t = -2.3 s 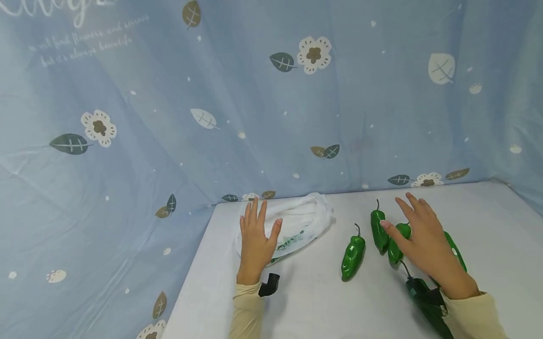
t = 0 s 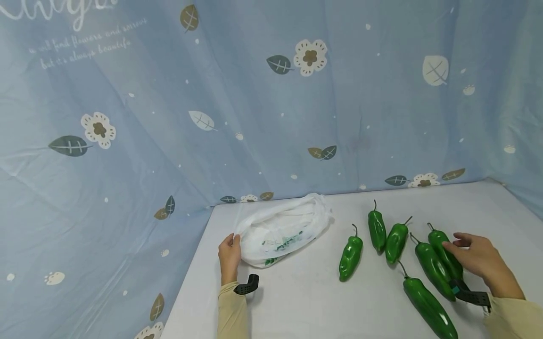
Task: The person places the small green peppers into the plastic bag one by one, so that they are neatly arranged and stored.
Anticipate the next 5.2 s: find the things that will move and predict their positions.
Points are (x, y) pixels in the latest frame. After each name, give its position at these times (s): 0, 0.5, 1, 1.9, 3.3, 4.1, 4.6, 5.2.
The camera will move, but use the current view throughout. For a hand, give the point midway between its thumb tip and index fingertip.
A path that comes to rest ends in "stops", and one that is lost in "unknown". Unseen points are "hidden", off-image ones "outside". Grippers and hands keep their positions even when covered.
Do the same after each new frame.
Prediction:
small green pepper: (445, 255) (446, 255) (446, 256) (448, 246) (401, 218) (355, 213) (328, 213) (303, 215)

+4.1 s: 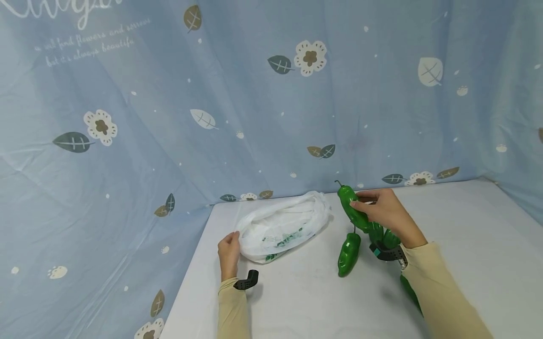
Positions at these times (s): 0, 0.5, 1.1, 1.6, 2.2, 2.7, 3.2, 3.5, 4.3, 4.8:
small green pepper: (354, 208) (328, 209) (303, 211) (285, 218) (273, 225) (265, 230) (263, 235) stops
right hand: (352, 201) (327, 201) (301, 205) (282, 211) (269, 220) (262, 225) (259, 230) (259, 232) (260, 232) (264, 225)

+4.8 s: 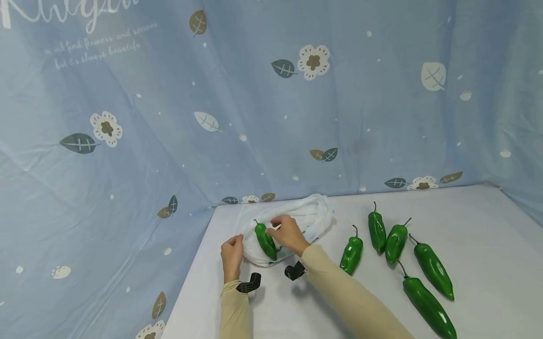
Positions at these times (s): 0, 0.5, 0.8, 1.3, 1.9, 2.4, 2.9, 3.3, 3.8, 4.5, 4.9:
right hand: (266, 227) (271, 218) (284, 212) (326, 205) (386, 205) (422, 209) (449, 224) (454, 245) (450, 262) (441, 271) (441, 273)

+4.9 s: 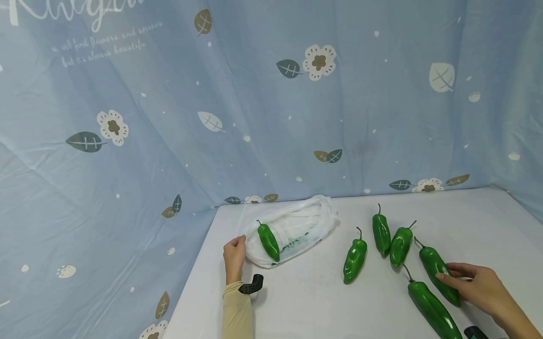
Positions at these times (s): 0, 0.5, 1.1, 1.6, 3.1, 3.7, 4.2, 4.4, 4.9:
small green pepper: (440, 274) (439, 275) (442, 270) (444, 261) (409, 231) (385, 222) (366, 218) (358, 218) (342, 217)
right hand: (447, 277) (449, 276) (454, 273) (455, 261) (417, 228) (391, 219) (370, 215) (362, 214) (344, 214)

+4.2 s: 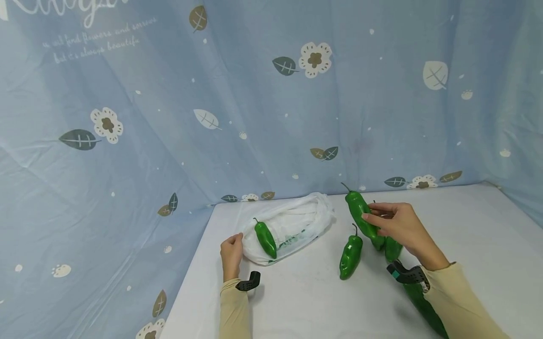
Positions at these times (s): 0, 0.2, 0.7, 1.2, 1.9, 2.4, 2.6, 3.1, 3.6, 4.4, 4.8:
small green pepper: (361, 214) (354, 213) (338, 213) (322, 214) (306, 215) (297, 219) (295, 221) (288, 225) (283, 229) (278, 233) (278, 234)
right hand: (365, 211) (358, 210) (340, 210) (323, 211) (308, 213) (298, 217) (296, 219) (288, 223) (282, 227) (277, 231) (277, 233)

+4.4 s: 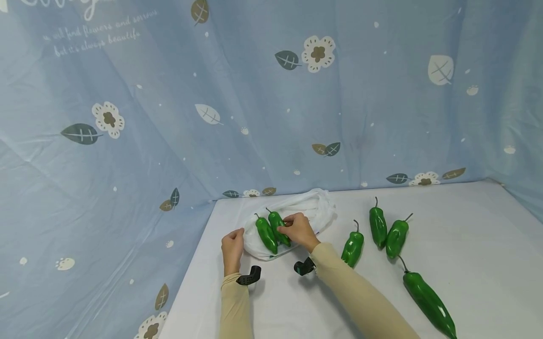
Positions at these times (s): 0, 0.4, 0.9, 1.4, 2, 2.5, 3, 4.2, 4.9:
right hand: (278, 227) (278, 229) (279, 230) (282, 225) (289, 217) (301, 213) (322, 211) (397, 219) (437, 243)

